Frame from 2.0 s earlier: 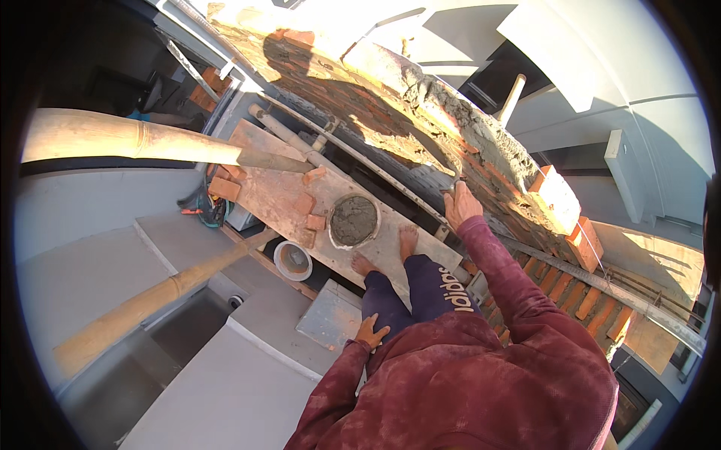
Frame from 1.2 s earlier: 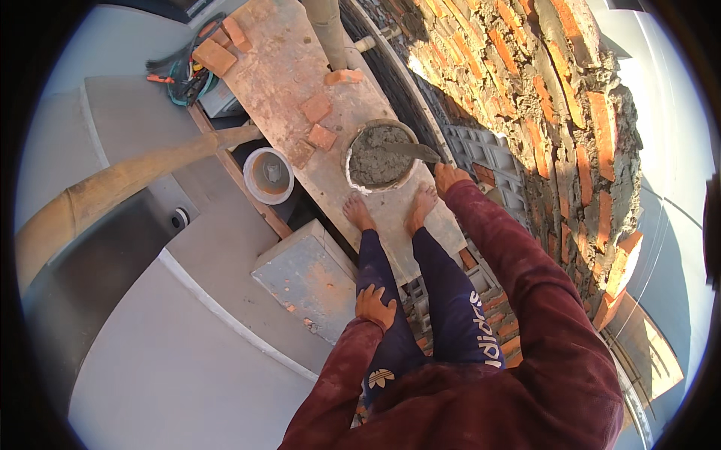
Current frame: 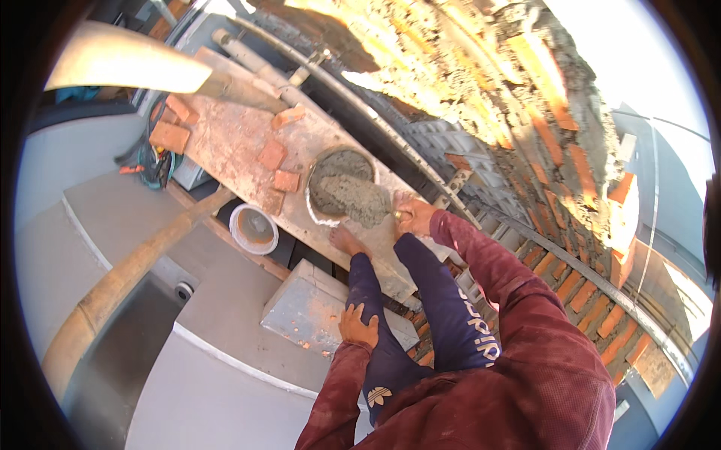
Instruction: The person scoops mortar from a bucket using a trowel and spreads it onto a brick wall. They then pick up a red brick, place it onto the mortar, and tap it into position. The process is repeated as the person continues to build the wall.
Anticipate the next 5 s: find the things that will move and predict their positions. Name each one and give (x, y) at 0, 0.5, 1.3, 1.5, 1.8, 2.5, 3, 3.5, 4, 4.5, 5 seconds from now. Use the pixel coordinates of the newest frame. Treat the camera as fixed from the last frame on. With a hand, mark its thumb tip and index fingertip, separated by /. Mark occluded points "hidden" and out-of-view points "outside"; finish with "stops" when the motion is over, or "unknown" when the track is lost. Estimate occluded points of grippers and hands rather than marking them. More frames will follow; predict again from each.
steel trowel with wooden handle: (366, 202) (585, 75) (602, 80) (582, 103) (554, 115) (563, 105) (595, 123) (589, 143) (574, 95) (618, 206) (609, 122)
left hand: (375, 318)/(362, 305) (352, 322)/(338, 304) (358, 328)/(347, 304) (353, 332)/(342, 309) (345, 332)/(333, 310) (345, 322)/(329, 295) (353, 290)/(336, 266) (359, 281)/(344, 259) (311, 303)/(300, 285) (308, 305)/(296, 286) (343, 291)/(331, 277)
right hand: (404, 226)/(406, 223) (599, 160)/(598, 150) (578, 140)/(589, 127) (570, 168)/(571, 160) (550, 170)/(548, 170) (550, 162)/(549, 162) (584, 169)/(571, 167) (581, 184)/(577, 183) (567, 162)/(563, 156) (603, 261)/(610, 249) (630, 142)/(621, 125)

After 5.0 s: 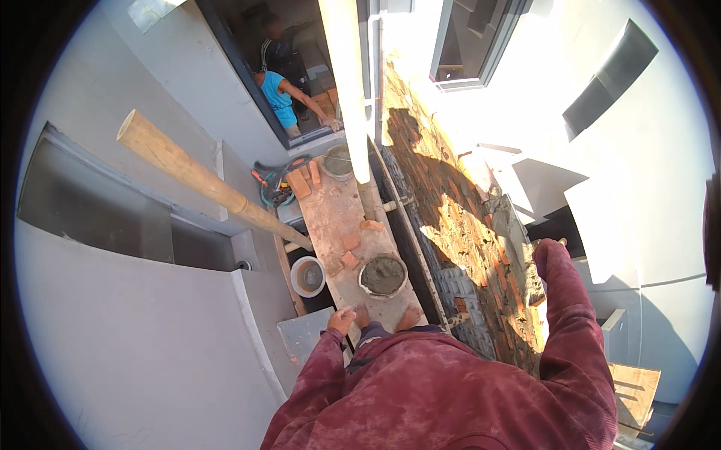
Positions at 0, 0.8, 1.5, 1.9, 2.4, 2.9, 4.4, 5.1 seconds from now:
steel trowel with wooden handle: (531, 259) (418, 269) (388, 278) (390, 284) stops
whole red brick: (299, 183) (299, 183) (299, 183) (299, 183) (299, 183) (299, 183) (390, 248) (556, 254)
left hand: (356, 315)/(351, 309) (341, 334)/(338, 331) (322, 326)/(314, 316) (338, 338)/(325, 338) (329, 286)/(323, 284) (307, 206)/(302, 211) (389, 287)/(377, 281) (329, 320)/(325, 314)
right hand: (543, 268)/(543, 262) (430, 283)/(433, 285) (395, 290)/(395, 286) (376, 253)/(377, 244) (357, 158)/(383, 128) (321, 176)/(338, 155) (376, 265)/(417, 239) (552, 264)/(563, 235)

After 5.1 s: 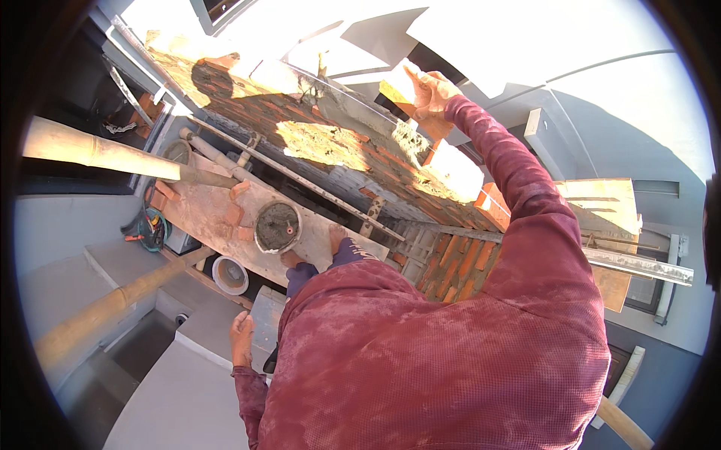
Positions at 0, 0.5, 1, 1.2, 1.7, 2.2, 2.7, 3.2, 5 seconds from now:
steel trowel with wooden handle: (288, 227) (288, 227) (288, 227) (288, 227) (288, 227) (287, 227) (320, 193) (427, 108) (396, 102)
whole red brick: (415, 101) (387, 122) (390, 125) (387, 127) (393, 126) stops
left hand: (252, 318)/(248, 312) (282, 336)/(273, 328) (295, 338)/(287, 331) (296, 338)/(287, 331) (325, 328)/(306, 321) (313, 341)/(292, 328) (297, 235)/(296, 234) (392, 137)/(377, 143) (386, 138)/(370, 142)
right hand: (417, 114)/(413, 76) (391, 135)/(381, 106) (396, 141)/(377, 109) (397, 142)/(380, 110) (330, 182)/(321, 167) (286, 240)/(288, 233) (369, 249)/(363, 239) (462, 159)/(467, 148) (427, 146)/(431, 132)

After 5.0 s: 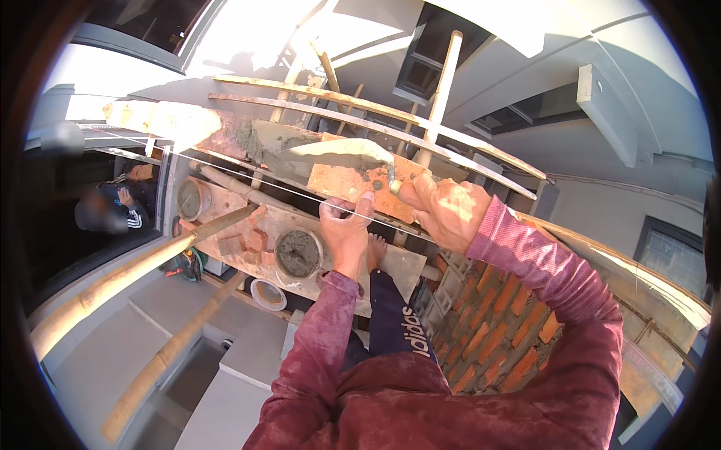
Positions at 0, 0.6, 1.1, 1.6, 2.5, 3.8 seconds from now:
steel trowel with wooden handle: (356, 152) (341, 151) (390, 169) (333, 157) (400, 240) (425, 139)
left hand: (368, 194)/(349, 199) (370, 195)/(353, 200) (371, 193)/(352, 197) (373, 193)/(360, 199) (322, 233)/(332, 202) (372, 211)/(382, 183)
right hand: (420, 217)/(426, 190) (424, 210)/(429, 179) (465, 231)/(470, 208) (416, 216)/(426, 196) (398, 259)/(410, 251) (463, 153)/(466, 152)

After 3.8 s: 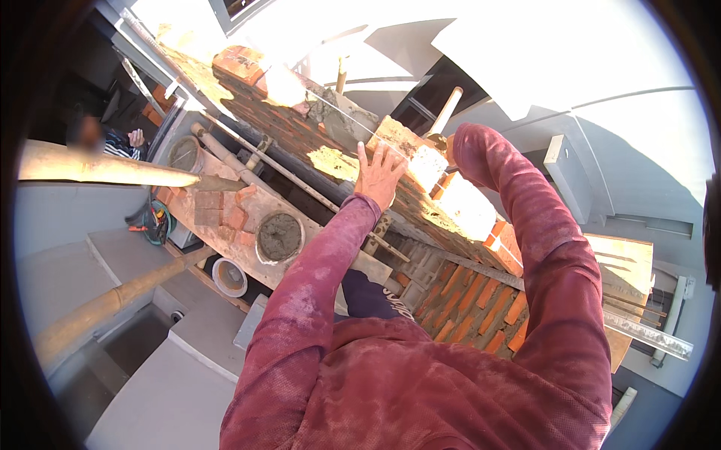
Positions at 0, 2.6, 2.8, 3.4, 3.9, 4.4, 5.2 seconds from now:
steel trowel with wooden handle: (437, 141) hidden (108, 188) (89, 111) (318, 208) (325, 192) (344, 202)
orange mortar bucket with wire handle: (186, 155) (178, 193) (180, 217) (202, 315) (258, 373) (278, 362) (272, 357)
left hand: (389, 182)/(403, 162) (171, 188)/(183, 187) (176, 208)/(184, 207) (194, 324)/(203, 331) (247, 387)/(254, 381) (277, 372)/(283, 368) (252, 371)/(256, 381)
right hand: (457, 159)/(458, 159) (61, 183)/(66, 123) (70, 173)/(89, 115) (89, 155)/(95, 127) (341, 224)/(342, 224) (349, 214)/(351, 210) (358, 223)/(363, 233)

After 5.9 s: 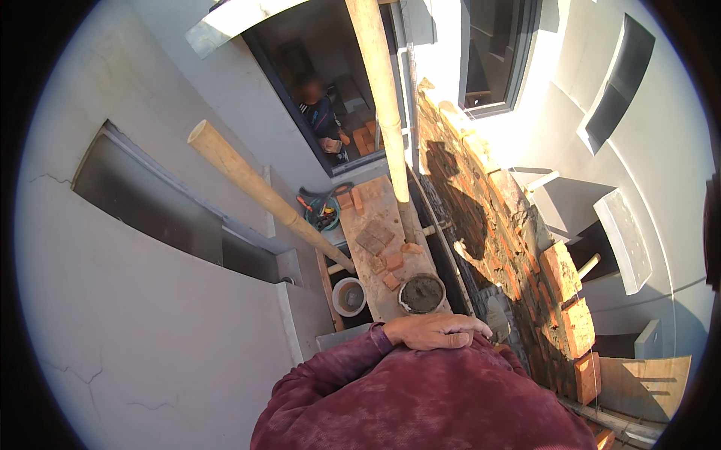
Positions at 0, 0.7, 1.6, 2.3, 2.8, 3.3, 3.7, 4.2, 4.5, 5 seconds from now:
steel trowel with wooden handle: (497, 313) (496, 323) (490, 311) (468, 316) (440, 291) (435, 304) (517, 379) (435, 302) (430, 301) (430, 309)
left hand: (470, 340)/(488, 333) (392, 292)/(383, 299) (365, 335)/(365, 333) (410, 382)/(399, 373) (424, 379)/(415, 373) (417, 375)/(411, 369) (409, 367)/(403, 362) (407, 375)/(402, 370) (413, 382)/(408, 376) (414, 381)/(409, 376)
right hand: (485, 354)/(488, 353) (486, 357)/(488, 356) (478, 348)/(482, 346) (479, 336)/(483, 333) (447, 292)/(450, 290) (437, 313)/(443, 314) (504, 385)/(493, 387) (443, 315)/(448, 313) (438, 310)/(441, 311) (439, 312)/(441, 312)

